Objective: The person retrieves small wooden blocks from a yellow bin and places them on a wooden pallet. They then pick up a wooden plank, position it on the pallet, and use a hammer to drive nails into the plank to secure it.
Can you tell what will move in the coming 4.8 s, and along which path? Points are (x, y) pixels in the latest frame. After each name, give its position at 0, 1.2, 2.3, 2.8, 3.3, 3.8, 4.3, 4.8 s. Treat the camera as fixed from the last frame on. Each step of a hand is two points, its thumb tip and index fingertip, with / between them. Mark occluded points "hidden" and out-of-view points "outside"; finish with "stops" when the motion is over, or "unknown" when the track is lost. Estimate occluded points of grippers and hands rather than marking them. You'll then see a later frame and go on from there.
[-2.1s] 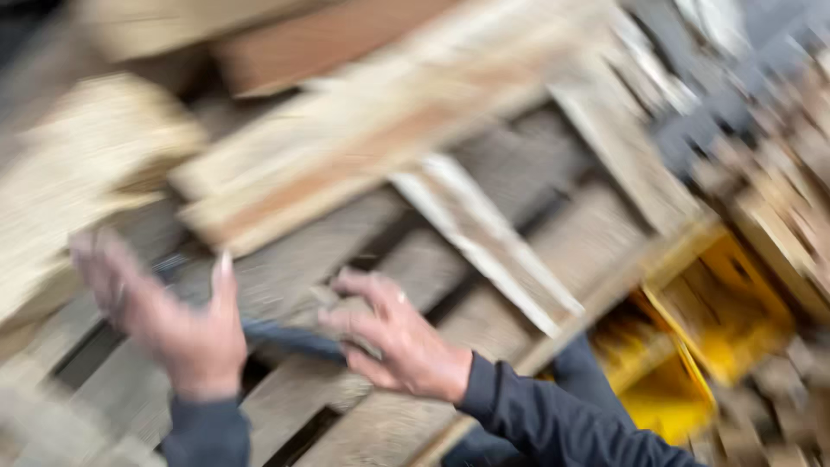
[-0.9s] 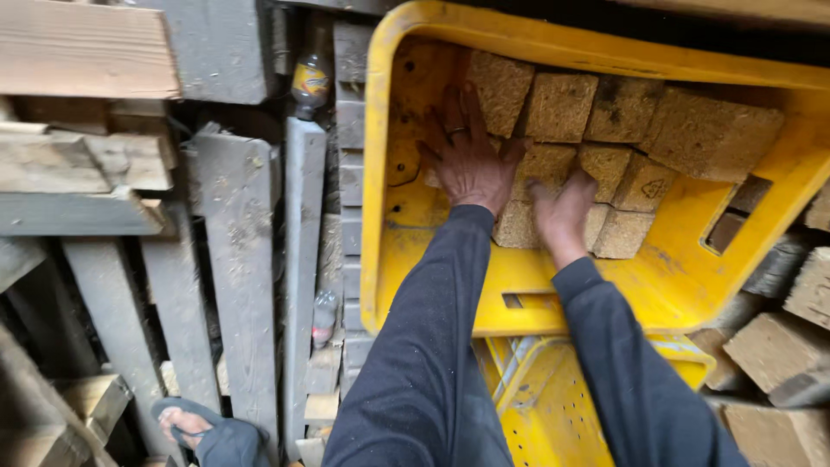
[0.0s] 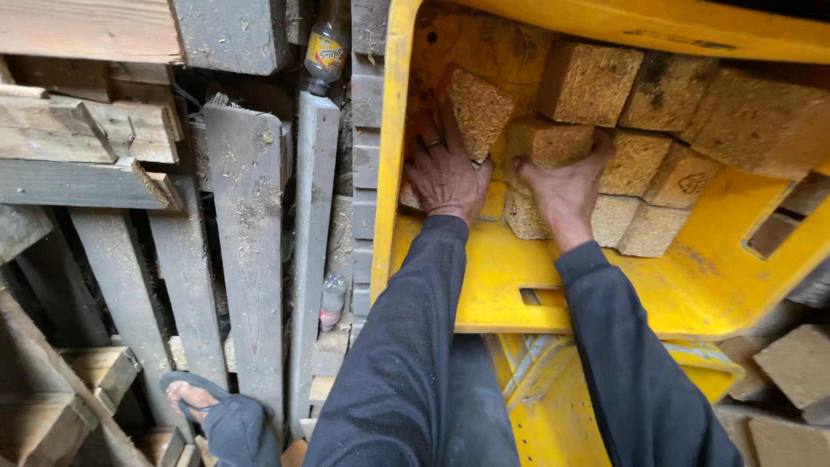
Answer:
pale chipboard block: (415, 192) hidden outside outside stops
tan chipboard block: (476, 113) hidden outside stops
chipboard block with yellow side: (550, 145) outside outside hidden outside outside stops
right hand: (509, 143)/(611, 105) outside outside unknown

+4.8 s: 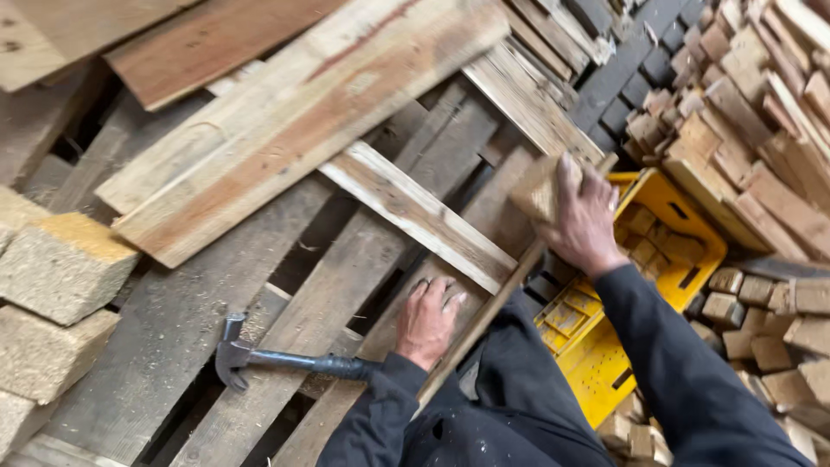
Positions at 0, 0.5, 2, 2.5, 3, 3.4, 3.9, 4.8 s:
rough chipboard block: (545, 191) (526, 200) hidden hidden hidden (531, 170) stops
chipboard block with smooth sides: hidden hidden (595, 240) (643, 235) (696, 236) (569, 329) (347, 370) (337, 287)
speckled chipboard block: hidden hidden hidden (610, 235) (698, 249) (577, 252) (445, 294) (439, 288)
left hand: (462, 295)/(452, 282) (533, 323)/(524, 315) (592, 253)/(577, 220) (625, 237)/(611, 233) (667, 239)/(645, 213) (565, 354)/(487, 287) (391, 375)/(291, 338) (397, 300)/(347, 272)
right hand: (536, 231)/(565, 158) (506, 245)/(555, 190) unknown

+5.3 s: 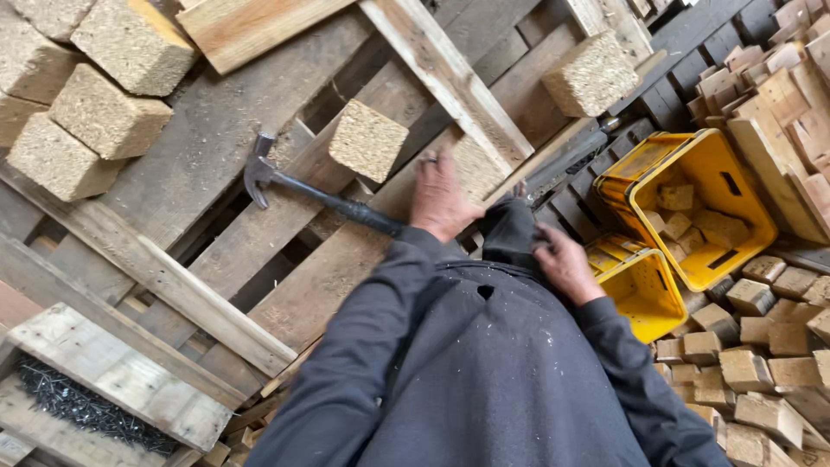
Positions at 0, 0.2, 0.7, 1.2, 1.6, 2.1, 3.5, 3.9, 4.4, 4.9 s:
rough chipboard block: (590, 75) (590, 75) (590, 75) (590, 75) (590, 75) (590, 75) (590, 75) (525, 91) (528, 88) (505, 111)
speckled chipboard block: (473, 169) (456, 153) (455, 170) (449, 165) (452, 167) (473, 180) (470, 165) (457, 170) (460, 180) (461, 178)
left hand: (484, 208)/(442, 140) (467, 184)/(421, 121) (459, 207)/(424, 141) (466, 201)/(421, 142) (476, 205)/(425, 147) (483, 217)/(451, 156) (466, 147)/(453, 128) (456, 162)/(446, 145) (454, 164)/(442, 150) (455, 163)/(441, 151)
right hand: (531, 241)/(532, 216) (527, 244)/(522, 222) (616, 236)/(614, 214) (613, 211)/(592, 219) (546, 146)/(503, 138) (557, 152)/(515, 150) (608, 99)/(624, 59) (499, 158)/(498, 149) (513, 150)/(532, 124) (494, 163)/(512, 138)

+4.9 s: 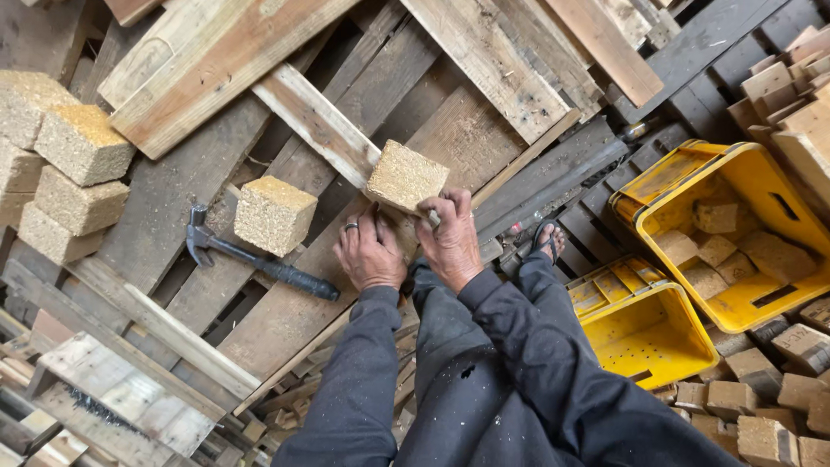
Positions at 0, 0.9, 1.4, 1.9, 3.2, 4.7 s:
rough chipboard block: (406, 179) (447, 194) (474, 145) (480, 121) (474, 131) (474, 131)
chipboard block with smooth sides: (275, 214) (275, 214) (275, 214) (275, 214) (275, 214) (303, 282)
speckled chipboard block: (393, 233) (393, 235) (396, 236) (396, 228) (380, 227) (350, 238)
left hand: (383, 219)/(373, 205) (387, 219)/(376, 200) (386, 218)/(376, 200) (390, 206)/(371, 185) (336, 275)/(322, 248) (281, 275)/(272, 252)
right hand: (419, 222)/(427, 201) (458, 236)/(490, 202) (471, 177)/(490, 203) (477, 161)/(453, 110) (392, 252)/(381, 199) (333, 310)/(334, 287)

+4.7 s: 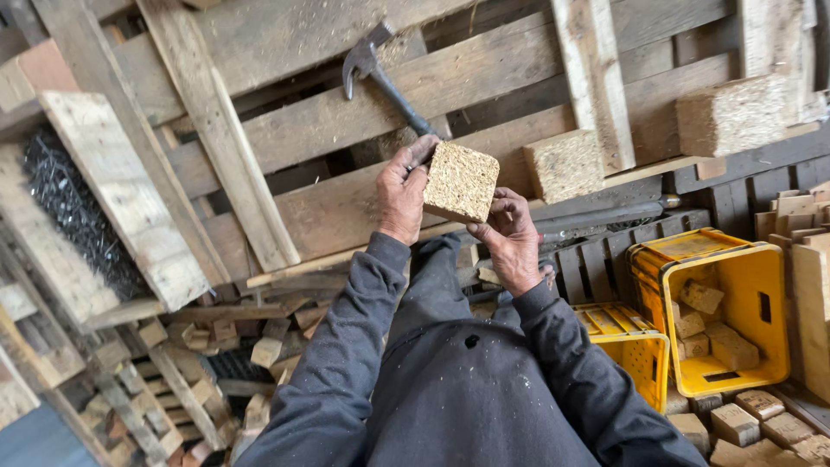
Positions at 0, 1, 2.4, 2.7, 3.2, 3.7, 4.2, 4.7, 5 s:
claw hammer: (396, 95) (422, 80) (409, 94) stops
chipboard block with smooth sides: (460, 182) (432, 212) (390, 228) (390, 228) (390, 228) (390, 228) (390, 228) (390, 228) hidden
pale plank with orange grain: outside outside (619, 13) outside outside (599, 34) (605, 142) (557, 173) (565, 170)
left hand: (423, 166)/(428, 137) (455, 249)/(420, 173) (599, 29)/(600, 13) (604, 43)/outside (617, 30)/outside (596, 48)/(594, 25) (566, 191)/(576, 101) (574, 230)/(557, 131) (553, 233)/(543, 128)
right hand: (472, 224)/(489, 202) (485, 108)/(489, 85) outside outside outside outside outside (746, 159)/(776, 141) (696, 201)/(759, 164)

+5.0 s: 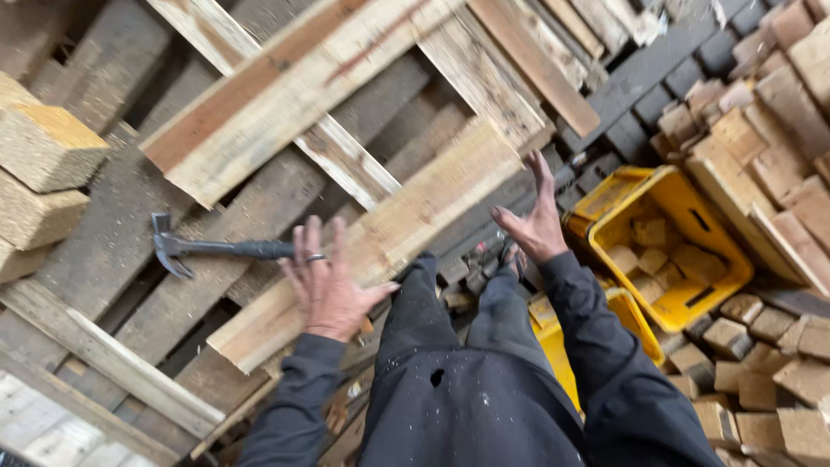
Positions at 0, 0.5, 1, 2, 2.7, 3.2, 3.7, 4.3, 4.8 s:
pale plank with orange grain: (373, 240) (378, 243) (384, 246) (388, 248) (346, 227) (346, 227) hidden hidden hidden
left hand: (396, 293)/(329, 221) (354, 313)/(312, 256) (453, 249)/(410, 183) (477, 204)/(458, 155) (441, 291)/(416, 275) (355, 378)/(345, 362) outside outside outside
right hand: (501, 207)/(535, 152) (507, 162)/(509, 150) (501, 182)/(514, 147) (462, 192)/(510, 145) (485, 285)/(481, 266) (386, 347)/(379, 341) outside (101, 456)/outside (118, 441)/(112, 437)

